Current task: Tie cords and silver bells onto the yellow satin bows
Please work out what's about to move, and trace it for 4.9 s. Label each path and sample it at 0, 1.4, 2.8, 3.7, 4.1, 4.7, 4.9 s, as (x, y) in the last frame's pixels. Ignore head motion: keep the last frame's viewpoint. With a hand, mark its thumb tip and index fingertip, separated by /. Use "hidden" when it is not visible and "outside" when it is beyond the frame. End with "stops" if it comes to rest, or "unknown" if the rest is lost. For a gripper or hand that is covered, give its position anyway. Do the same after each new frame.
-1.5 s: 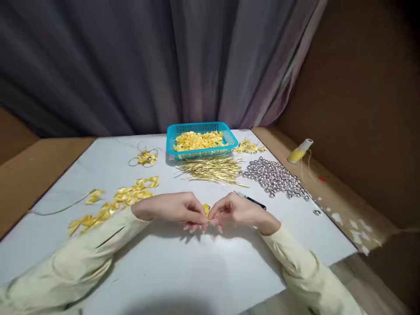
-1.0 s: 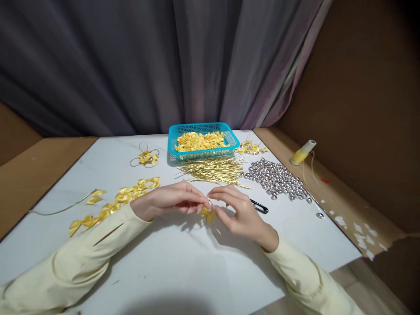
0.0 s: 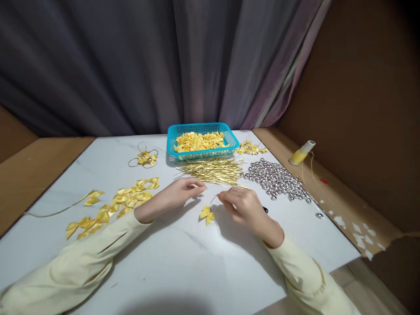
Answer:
yellow satin bow with gold cord loop and bell: (207, 214) (211, 169) (219, 179) (219, 181) (217, 180) (216, 186) (216, 186)
left hand: (209, 189)/(209, 193) (212, 166)/(206, 181) (217, 177)/(216, 185) (216, 179)/(207, 190) (216, 181)/(209, 194) (216, 186)/(208, 199) (216, 185)/(216, 197)
right hand: (225, 200)/(218, 203) (219, 171)/(211, 182) (237, 177)/(228, 184) (237, 182)/(234, 185) (227, 177)/(226, 173) (219, 188)/(222, 186) (218, 189)/(223, 185)

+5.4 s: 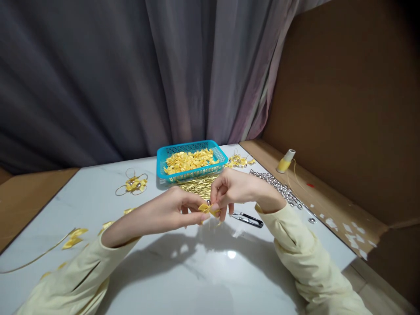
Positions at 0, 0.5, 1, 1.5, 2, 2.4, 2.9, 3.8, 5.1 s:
yellow satin bow with gold cord loop and bell: (209, 209) (206, 211) (206, 213) (198, 193) (196, 184) (197, 188) (196, 184) (193, 185) (196, 203)
left hand: (207, 217)/(208, 225) (210, 211)/(207, 225) (208, 214)/(205, 227) (201, 191)/(198, 203) (194, 185)/(195, 195) (192, 191)/(194, 203) (192, 186)/(198, 195) (193, 189)/(193, 203) (194, 205)/(189, 218)
right hand: (212, 212)/(215, 209) (211, 214)/(213, 210) (210, 213)/(212, 215) (204, 168)/(207, 174) (199, 193)/(205, 205) (204, 196)/(206, 205) (199, 190)/(205, 194) (196, 183)/(204, 182) (202, 213)/(212, 219)

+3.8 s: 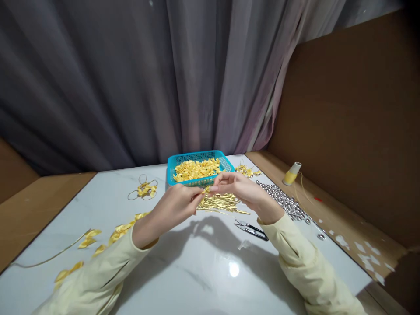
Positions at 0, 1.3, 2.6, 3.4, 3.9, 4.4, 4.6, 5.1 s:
yellow satin bow with gold cord loop and bell: (205, 191) (206, 209) (207, 216) (208, 211) stops
left hand: (205, 195)/(204, 208) (204, 211)/(199, 223) (208, 216)/(200, 229) (211, 211)/(200, 225) (208, 210)/(201, 221) stops
right hand: (209, 189)/(215, 188) (212, 219)/(221, 226) (208, 189)/(212, 201) (210, 184)/(212, 198) (218, 182)/(218, 190) (227, 191)/(230, 202) (224, 199)/(226, 213) (220, 205)/(217, 219)

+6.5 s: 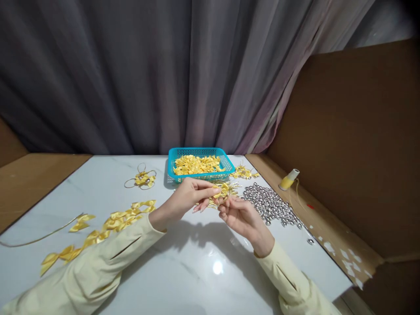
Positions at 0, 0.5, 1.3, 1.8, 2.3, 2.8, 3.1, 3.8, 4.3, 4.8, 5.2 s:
yellow satin bow with gold cord loop and bell: (220, 192) (222, 191) (207, 177) (213, 179) (216, 178) (216, 178) (219, 179) (226, 188) (226, 192) (227, 193) (227, 197)
sewing needle with thread: hidden hidden hidden (216, 238) (210, 240) (211, 217) (223, 204) (230, 196) (232, 198) (232, 199) hidden
left hand: (220, 190)/(219, 201) (219, 197)/(219, 189) (207, 176)/(206, 180) (214, 178)/(213, 189) (215, 177)/(216, 187) (214, 178)/(219, 180) (218, 179)/(214, 194) (225, 189)/(227, 197) (226, 192)/(227, 198) (227, 192)/(228, 199) (227, 197)/(228, 204)
right hand: (228, 199)/(227, 200) (228, 198)/(229, 198) (227, 210)/(219, 208) (222, 227)/(219, 227) (218, 230)/(214, 232) (215, 219)/(211, 219) (230, 201)/(227, 204) (232, 200)/(232, 201) (234, 200)/(235, 203) stops

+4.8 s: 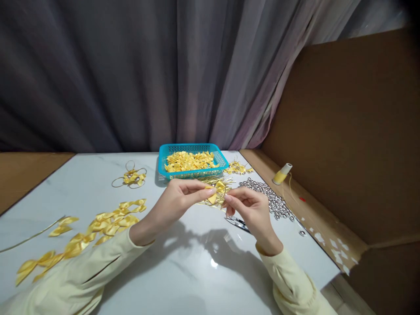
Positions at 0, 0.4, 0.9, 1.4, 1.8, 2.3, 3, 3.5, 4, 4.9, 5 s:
yellow satin bow with gold cord loop and bell: (217, 191) (217, 195) (219, 199) (219, 202) (219, 202) (220, 204) (217, 200) (216, 216) (219, 201) stops
sewing needle with thread: (223, 196) hidden hidden hidden hidden hidden hidden hidden hidden (256, 190) (258, 190)
left hand: (217, 189)/(218, 197) (217, 195)/(218, 202) (221, 200)/(221, 211) (220, 204)/(220, 216) (221, 204)/(222, 214) (223, 209)/(223, 220) (220, 202)/(217, 219) (222, 217)/(217, 230) (218, 198)/(220, 207) (218, 201)/(218, 213) (218, 202)/(220, 213)
right hand: (226, 197)/(225, 201) (225, 199)/(227, 202) (225, 201)/(227, 206) (227, 204)/(229, 213) (225, 205)/(229, 213) (223, 205)/(228, 211) (234, 196)/(231, 189) (221, 214)/(228, 221) (227, 212)/(226, 196) (265, 192)/(261, 188) (265, 190)/(264, 188)

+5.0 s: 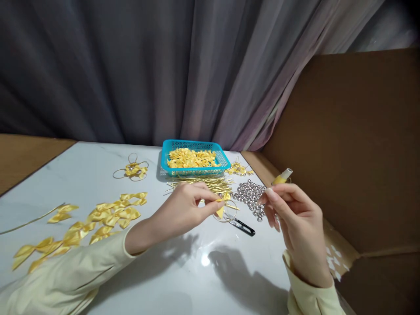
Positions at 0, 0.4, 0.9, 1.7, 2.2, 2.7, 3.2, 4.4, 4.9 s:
yellow satin bow with gold cord loop and bell: (222, 204) (221, 214) (219, 221) (217, 229) (219, 231) (219, 233) (220, 237) (220, 244) (224, 236)
sewing needle with thread: (264, 194) hidden hidden hidden (228, 210) hidden hidden (233, 219) (247, 211)
left hand: (222, 202)/(223, 214) (225, 211)/(222, 224) (220, 219)/(217, 237) (222, 231)/(216, 246) (220, 234)/(215, 248) (220, 234)/(220, 249) (220, 238)/(222, 251) (221, 248)/(220, 261) (224, 235)/(220, 252)
right hand: (271, 195)/(270, 193) (227, 210)/(234, 216) (226, 219)/(234, 229) (226, 227)/(231, 234) (236, 219)/(243, 227) (232, 212)/(230, 218) (232, 249)/(213, 225) (258, 213)/(241, 223) (256, 205)/(250, 204)

